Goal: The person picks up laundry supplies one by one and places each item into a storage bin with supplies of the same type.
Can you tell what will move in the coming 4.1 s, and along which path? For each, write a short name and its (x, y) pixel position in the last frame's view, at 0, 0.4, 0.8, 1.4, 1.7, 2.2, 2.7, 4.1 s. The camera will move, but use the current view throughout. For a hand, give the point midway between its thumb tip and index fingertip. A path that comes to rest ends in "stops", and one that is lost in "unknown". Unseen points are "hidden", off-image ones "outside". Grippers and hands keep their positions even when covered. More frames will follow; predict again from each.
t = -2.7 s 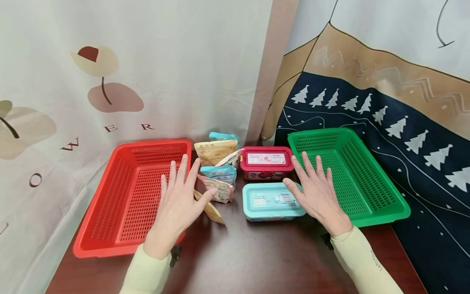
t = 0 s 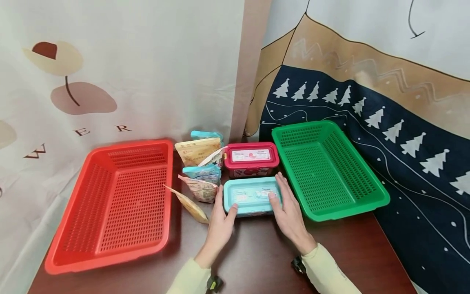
light blue laundry pod box: (252, 197) (255, 197) (255, 196) (256, 194) (259, 189) (275, 178) (302, 164) (323, 144)
left hand: (222, 194) (221, 196) (223, 197) (222, 197) (222, 193) (237, 184) (265, 169) (297, 146)
right hand: (267, 185) (277, 191) (273, 192) (276, 189) (281, 184) (299, 172) (326, 156) (341, 139)

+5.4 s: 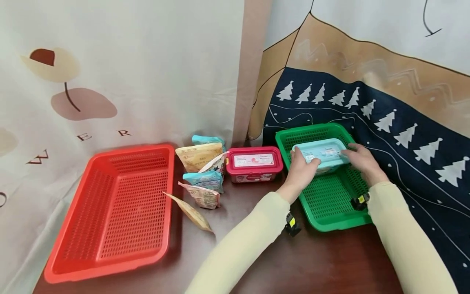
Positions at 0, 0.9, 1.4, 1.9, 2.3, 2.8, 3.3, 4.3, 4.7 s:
left hand: (301, 152) (265, 185) (242, 190) (237, 199) (232, 191) (232, 186) (225, 177) (222, 172) (222, 171)
right hand: (341, 146) (323, 169) (293, 184) (259, 182) (246, 168) (241, 160) (241, 162) (260, 179) (274, 178)

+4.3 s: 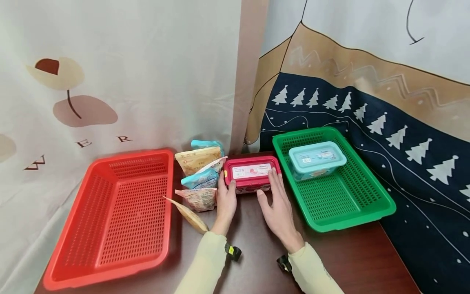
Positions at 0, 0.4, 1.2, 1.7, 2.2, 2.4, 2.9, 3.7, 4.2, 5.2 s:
dark pink laundry pod box: (252, 174) (252, 174) (249, 175) (248, 175) (249, 175) (249, 176) (251, 172) (254, 172) (263, 174) (315, 172)
left hand: (221, 175) (220, 174) (216, 175) (216, 175) (216, 176) (217, 176) (217, 174) (218, 175) (224, 175) (279, 180)
right hand: (258, 181) (272, 180) (270, 173) (267, 170) (266, 170) (267, 170) (271, 167) (277, 167) (289, 170) (339, 161)

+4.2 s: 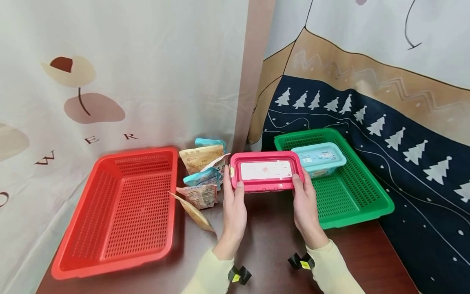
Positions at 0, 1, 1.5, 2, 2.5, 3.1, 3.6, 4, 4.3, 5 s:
dark pink laundry pod box: (266, 171) (315, 170) (335, 171) (340, 176) (340, 180) (338, 185) (337, 186) stops
left hand: (228, 172) (281, 178) (303, 178) (312, 180) (312, 184) (320, 186) (317, 184) (319, 180) (310, 183) (258, 182)
right hand: (290, 169) (339, 161) (356, 162) (358, 169) (357, 175) (357, 179) (355, 178) (356, 173) (351, 171) (299, 180)

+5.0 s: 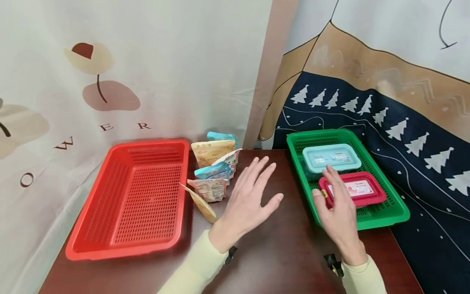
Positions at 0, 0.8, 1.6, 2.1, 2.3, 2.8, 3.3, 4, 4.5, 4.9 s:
yellow detergent pouch: (202, 205) (202, 205) (202, 206) (207, 208) (211, 209) (223, 206) stops
left hand: (272, 180) (206, 177) (180, 177) (187, 188) (188, 190) (191, 192) (202, 195) (206, 198) (205, 199) (202, 199)
right hand: (313, 181) (235, 208) (202, 208) (212, 204) (217, 202) (230, 198) stops

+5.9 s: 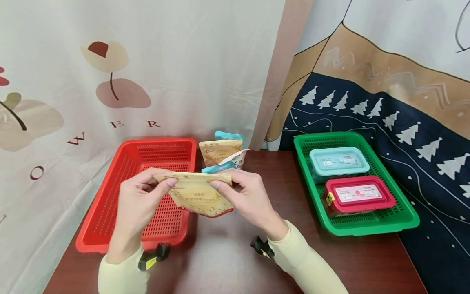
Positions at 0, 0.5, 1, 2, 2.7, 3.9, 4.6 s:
yellow detergent pouch: (200, 193) (164, 174) (149, 156) (164, 160) (164, 166) stops
left hand: (168, 178) (130, 162) (118, 144) (135, 150) (143, 153) (152, 145) (172, 162)
right hand: (204, 184) (173, 166) (152, 140) (165, 152) (163, 157) (203, 145) (235, 162)

